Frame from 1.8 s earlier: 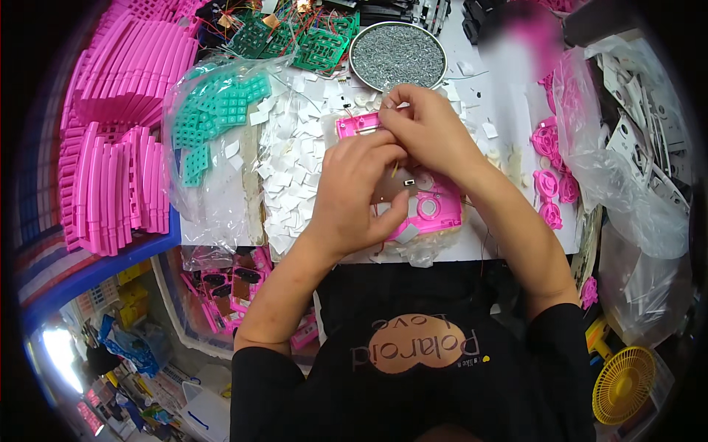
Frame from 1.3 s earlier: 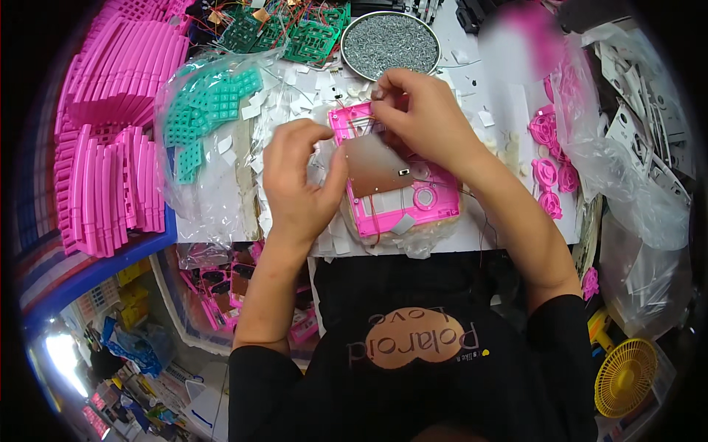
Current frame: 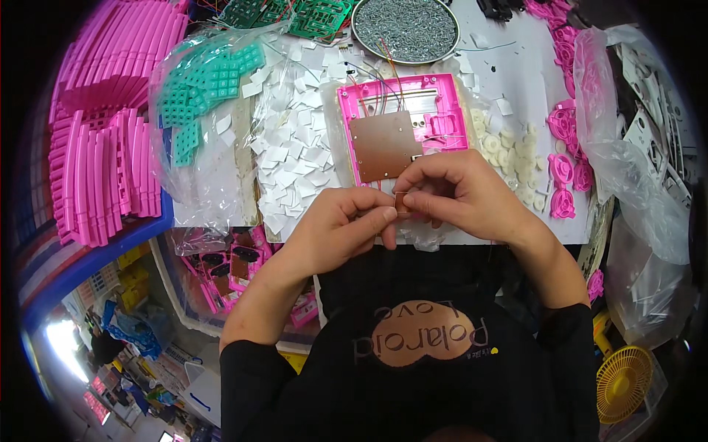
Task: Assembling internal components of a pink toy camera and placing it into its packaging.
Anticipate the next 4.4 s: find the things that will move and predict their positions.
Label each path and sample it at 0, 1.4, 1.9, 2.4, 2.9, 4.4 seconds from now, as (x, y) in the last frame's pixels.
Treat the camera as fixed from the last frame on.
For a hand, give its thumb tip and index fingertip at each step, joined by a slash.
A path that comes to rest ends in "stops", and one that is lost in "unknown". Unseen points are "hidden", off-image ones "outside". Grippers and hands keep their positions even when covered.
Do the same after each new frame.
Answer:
left hand: (390, 212)/(398, 221) (387, 205)/(385, 204) (391, 206)/(394, 205) (390, 205)/(392, 205) (400, 202)/(400, 202) (372, 187)/(380, 170)
right hand: (409, 200)/(400, 195) (412, 193)/(408, 179) (416, 205)/(412, 188) (413, 206)/(409, 189) (413, 204)/(411, 187) (409, 212)/(400, 199)

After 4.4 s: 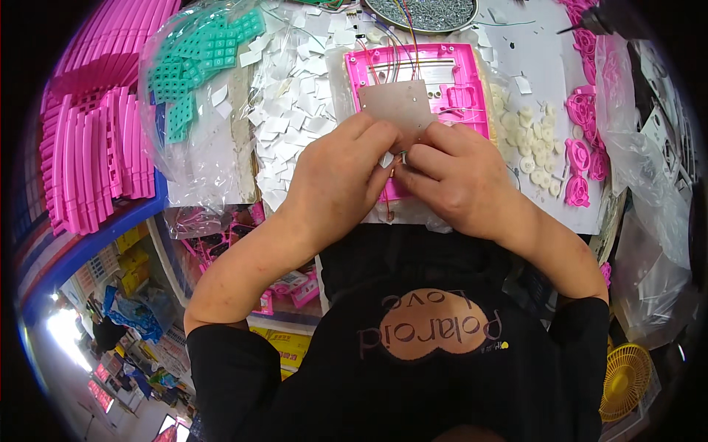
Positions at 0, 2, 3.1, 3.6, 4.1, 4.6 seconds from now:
left hand: (382, 162)/(391, 143) (396, 162)/(406, 159) (425, 193)/(432, 178) (411, 197)/(420, 189) (418, 208)/(432, 189) (437, 230)/(466, 186)
right hand: (422, 190)/(412, 176) (459, 184)/(422, 158) (490, 195)/(486, 179) (474, 184)/(482, 172) (471, 191)/(480, 179) (481, 188)/(479, 175)

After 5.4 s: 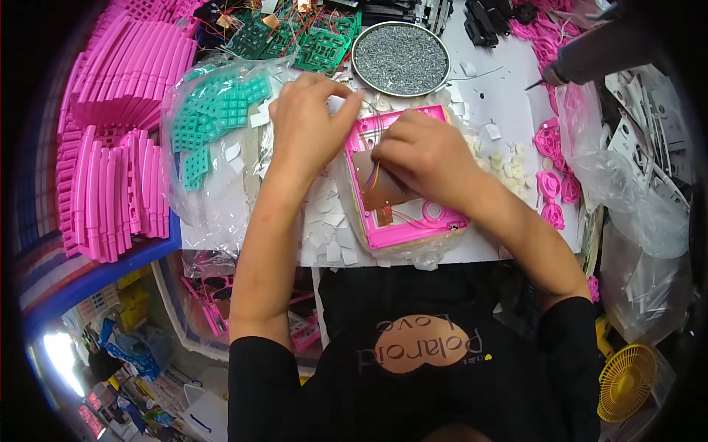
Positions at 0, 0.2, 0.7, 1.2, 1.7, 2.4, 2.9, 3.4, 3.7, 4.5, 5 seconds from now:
left hand: (351, 101)/(342, 97) (386, 111)/(376, 105) (398, 129)/(395, 119) (401, 133)/(398, 129) (412, 146)/(414, 140) (407, 144)/(395, 141) (405, 144)/(400, 140) (398, 133)/(395, 130) (406, 140)/(402, 138) (299, 109)/(298, 103) (276, 67)/(274, 64)
right hand: (390, 157)/(388, 147) (410, 162)/(397, 145) (429, 135)/(432, 122) (422, 162)/(424, 155) (437, 177)/(439, 169) (425, 152)/(426, 143) (433, 173)/(433, 164) (436, 173)/(423, 158) (431, 177)/(420, 154) (441, 188)/(422, 153) (482, 193)/(470, 169)

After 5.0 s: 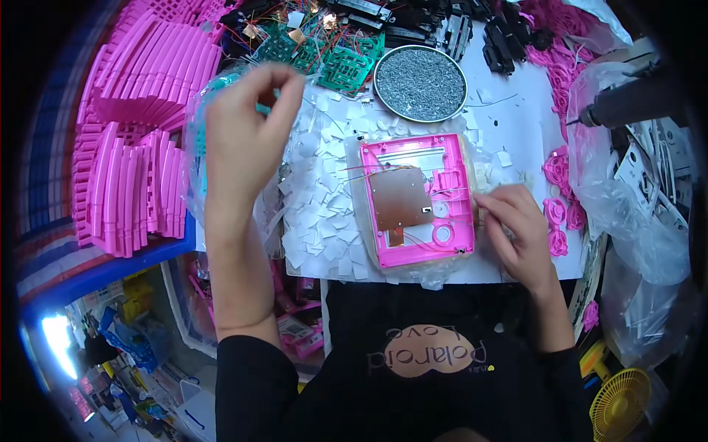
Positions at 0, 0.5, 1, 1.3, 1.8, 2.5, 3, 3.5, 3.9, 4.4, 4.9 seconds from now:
black plastic module: hidden hidden hidden hidden hidden (440, 182) (413, 196) (420, 182) (414, 193) (410, 188) (408, 186)
left hand: (297, 87)/(295, 83) (376, 142)/(368, 134) (401, 172)/(396, 160) (398, 177)/(395, 168) (398, 191)/(401, 182) (369, 172)/(368, 165) (379, 191)/(381, 181) (385, 184)/(390, 175) (386, 192)/(395, 179) (382, 190)/(387, 181) (387, 198)/(392, 189)
right hand: (489, 218)/(478, 195) (440, 185)/(432, 168) (416, 172)/(420, 165) (420, 175)/(421, 163) (416, 89)/(394, 55) (457, 171)/(443, 153) (439, 194)/(433, 151) (438, 195)/(422, 154) (436, 199)/(422, 163) (427, 206)/(427, 186) (427, 205)/(413, 188)

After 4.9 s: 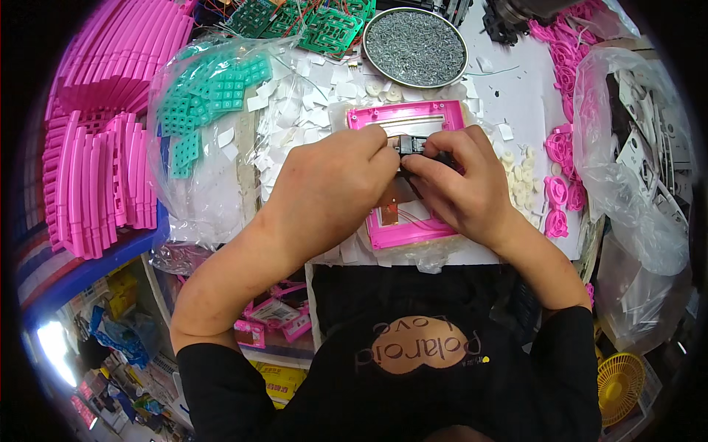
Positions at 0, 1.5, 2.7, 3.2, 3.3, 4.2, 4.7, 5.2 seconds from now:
black plastic module: (409, 157) (404, 160) (407, 157) (407, 157) (407, 157) (405, 160) (401, 165) (398, 171)
electric screwdriver: (525, 9) (525, 9) (602, 45) (613, 212) (608, 207) (604, 168) (574, 131) (563, 134)
left hand: (381, 171)/(386, 160) (389, 147)/(381, 138) (426, 34)/(409, 28) (416, 197)/(418, 194) (416, 198)/(414, 196) (393, 198)/(373, 159) (397, 187)/(389, 151) (398, 188)/(390, 152)
right hand: (424, 179)/(411, 160) (422, 182)/(418, 159) (581, 30)/outside (581, 254)/(598, 159) (556, 252)/(575, 156) (558, 163)/(557, 93) (415, 130)/(438, 79) (373, 175)/(379, 79)

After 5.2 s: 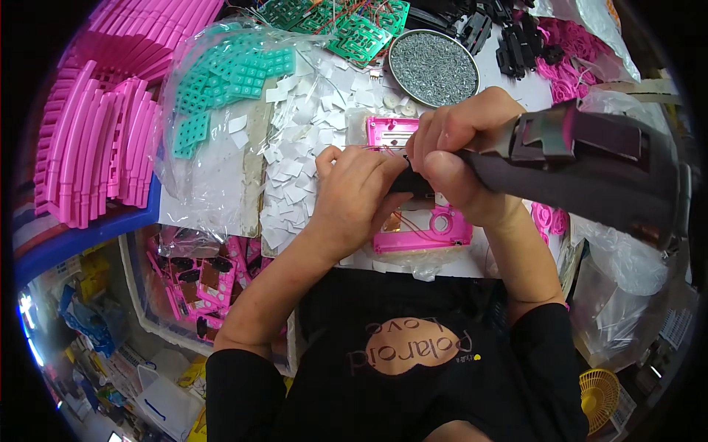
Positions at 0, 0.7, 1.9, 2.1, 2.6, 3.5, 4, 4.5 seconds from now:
pink toy camera shell with circuit board: (418, 187) (418, 187) (418, 187) (418, 187) (418, 187) (418, 187) (417, 189) (232, 318)
black plastic module: (409, 180) (424, 139) (471, 136) (471, 136) (471, 136) (474, 128) (476, 138) (241, 309)
electric screwdriver: (559, 164) (625, 62) (625, 62) (554, 38) (609, 118) (558, 72) (490, 39) (556, 70)
left hand: (401, 197)/(401, 162) (398, 184)/(377, 135) (432, 76)/(425, 68) (444, 81)/(442, 70) (445, 162)/(448, 156) (430, 150)/(433, 132) (420, 147)/(434, 119) (223, 336)/(237, 290)
right hand: (406, 177)/(428, 94) (430, 128)/(436, 132) (595, 176)/(629, 88) (488, 59)/outside (540, 132)/(533, 96) (476, 70)/(492, 43) (455, 80)/(453, 43) (547, 171)/(536, 157)

